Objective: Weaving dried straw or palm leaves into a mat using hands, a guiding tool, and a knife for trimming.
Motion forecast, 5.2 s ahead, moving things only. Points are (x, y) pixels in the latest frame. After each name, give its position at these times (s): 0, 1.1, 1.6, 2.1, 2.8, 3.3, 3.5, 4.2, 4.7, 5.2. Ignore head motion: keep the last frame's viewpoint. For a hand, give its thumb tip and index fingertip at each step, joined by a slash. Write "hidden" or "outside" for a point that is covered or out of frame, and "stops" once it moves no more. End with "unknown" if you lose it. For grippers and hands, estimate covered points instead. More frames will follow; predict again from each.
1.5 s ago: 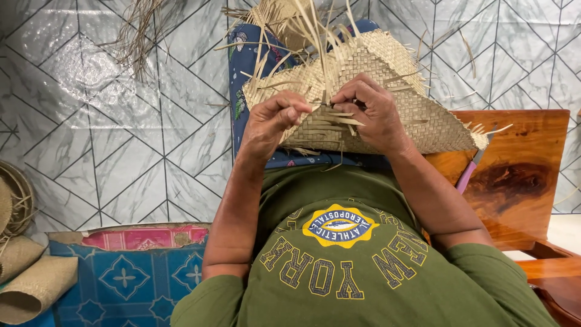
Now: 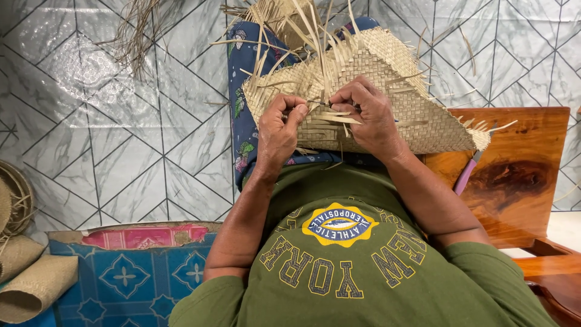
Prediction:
woven straw mat: (363, 96) (363, 96) (364, 97) (363, 96) (364, 97) (365, 98) (365, 98) (372, 93) (374, 92) (375, 88)
thin blue-handled weaving tool: (350, 104) (364, 108) (378, 114) (379, 110) (398, 108) (393, 103) (381, 109) (370, 117) (370, 118) (359, 108)
left hand: (301, 104)/(305, 105) (326, 118)/(313, 110) (317, 118)/(312, 111) (316, 111)/(315, 110) (320, 105)/(319, 100) (322, 104)/(315, 110) (323, 105)/(318, 113) (323, 115)/(321, 119) (329, 124)/(320, 121) (313, 115)/(309, 123)
right hand: (332, 101)/(333, 102) (332, 107)/(331, 104) (348, 110)/(345, 111) (353, 103)/(345, 109) (368, 103)/(364, 103) (359, 94)/(360, 95) (343, 111)/(349, 111) (340, 119)/(348, 118) (341, 119)/(349, 120) (331, 113)/(336, 105)

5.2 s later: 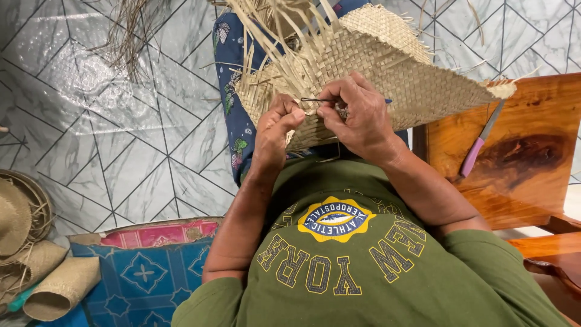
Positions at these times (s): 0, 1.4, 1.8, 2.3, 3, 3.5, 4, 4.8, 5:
woven straw mat: (363, 77) (362, 75) (362, 74) (361, 75) (362, 76) (361, 76) (361, 75) (354, 82) (342, 95)
thin blue-handled weaving tool: (347, 101) (352, 100) (353, 94) (356, 89) (354, 91) (356, 90) (357, 90) (364, 91) (375, 93)
left hand: (300, 111)/(297, 120) (313, 110)/(305, 114) (320, 111)/(297, 99) (310, 108)/(299, 104) (295, 113)/(301, 108) (302, 118)/(304, 111) (306, 110)/(308, 110) (313, 113)/(306, 97) (317, 118)/(317, 107)
right hand: (318, 107)/(322, 99) (320, 101)/(323, 102) (320, 96)/(326, 98) (323, 90)/(329, 93) (321, 98)/(325, 98) (326, 96)/(331, 96) (330, 97)/(334, 97) (324, 93)/(336, 97) (335, 97)/(348, 98)

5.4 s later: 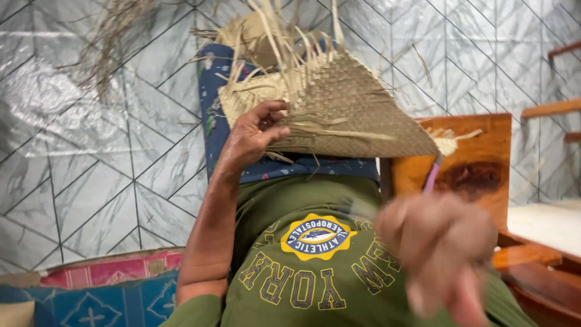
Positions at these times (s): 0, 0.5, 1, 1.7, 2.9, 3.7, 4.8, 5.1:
thin blue-handled weaving tool: (349, 113) (344, 111) (339, 110) (339, 111) hidden (342, 126) (360, 103) (358, 107)
knife with pink handle: (434, 171) (434, 171) (434, 171) (434, 171) (474, 150) (311, 131) (323, 105) (321, 101)
left hand: (291, 131)/(287, 108) (287, 120)/(280, 111) (297, 129)/(287, 121) (295, 126)/(285, 117) (295, 115)/(290, 97) (301, 115)/(303, 117) (314, 117)/(306, 97) (302, 100)/(305, 97)
right hand: outside/(424, 308) (297, 131)/(306, 138) (307, 115)/(314, 117) (302, 117)/(310, 112) (466, 160)/(474, 155) (316, 125)/(307, 101) (333, 103)/(321, 77) (334, 100)/(319, 61)

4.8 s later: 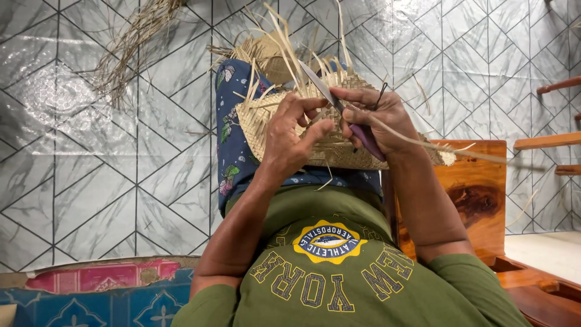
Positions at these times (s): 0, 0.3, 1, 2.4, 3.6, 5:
thin blue-handled weaving tool: (370, 116) (369, 118) (354, 125) (454, 187) (368, 123) (360, 108)
knife with pink handle: (343, 111) (344, 106) (336, 124) (436, 193) (435, 178) (435, 178)
left hand: (332, 122)/(325, 106) (321, 107)/(324, 105) (321, 107)/(321, 106) (280, 123)/(281, 121) (304, 122)/(307, 123) (311, 124)/(307, 131)
right hand: (346, 114)/(337, 91) (349, 110)/(338, 77) (338, 116)/(329, 87) (442, 184)/(443, 184) (346, 118)/(336, 119) (338, 115)/(330, 120)

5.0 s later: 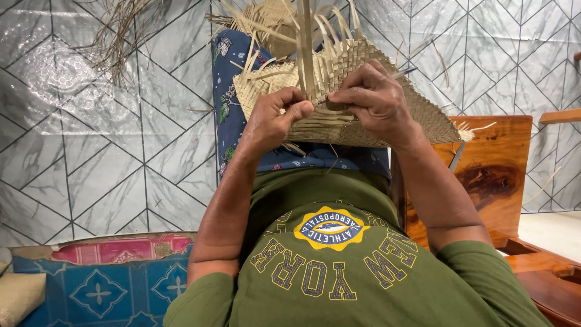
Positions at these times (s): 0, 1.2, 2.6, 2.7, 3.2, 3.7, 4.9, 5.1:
thin blue-handled weaving tool: (368, 86) (347, 107) (348, 113) (348, 113) (345, 114) (346, 114) (346, 118) (346, 120)
left hand: (311, 106)/(308, 113) (295, 93)/(289, 94) (298, 106)/(297, 104) (300, 112)/(297, 108) (295, 115)/(293, 113) (297, 113)/(297, 109) (297, 117)/(296, 113) (299, 119)/(299, 115)
right hand: (343, 95)/(333, 101) (332, 102)/(328, 102) (326, 104)/(322, 103) (325, 105)/(322, 105) (324, 107)/(320, 107) (326, 106)/(321, 106) (325, 111)/(320, 111) (326, 114)/(321, 112)

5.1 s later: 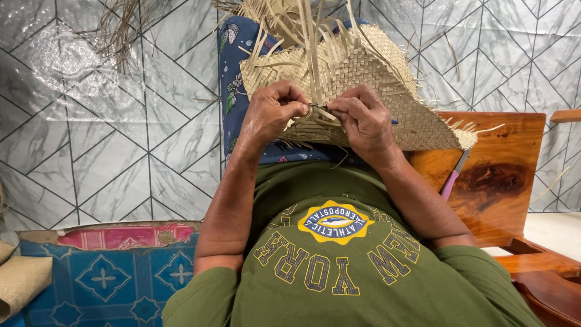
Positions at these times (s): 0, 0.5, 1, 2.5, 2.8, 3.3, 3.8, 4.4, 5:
woven straw mat: (350, 93) (351, 92) (351, 93) (350, 95) (351, 94) (350, 94) (353, 90) (355, 88) (364, 86)
thin blue-handled weaving tool: (354, 114) (354, 112) (355, 113) (404, 109) (403, 110) (405, 104) (367, 97) stops
left hand: (305, 112)/(305, 108) (306, 105)/(307, 102) (311, 108)/(308, 101) (313, 107)/(309, 101) (321, 102)/(310, 95) (315, 100)/(310, 100) (314, 105)/(306, 108) (316, 96)/(315, 102) (317, 95)/(314, 98)
right hand: (333, 107)/(328, 105) (334, 106)/(328, 104) (334, 106)/(328, 106) (383, 99)/(374, 99) (373, 107)/(369, 100) (381, 98)/(377, 92) (337, 96)/(347, 102) (340, 93)/(351, 100) (330, 96)/(348, 98)

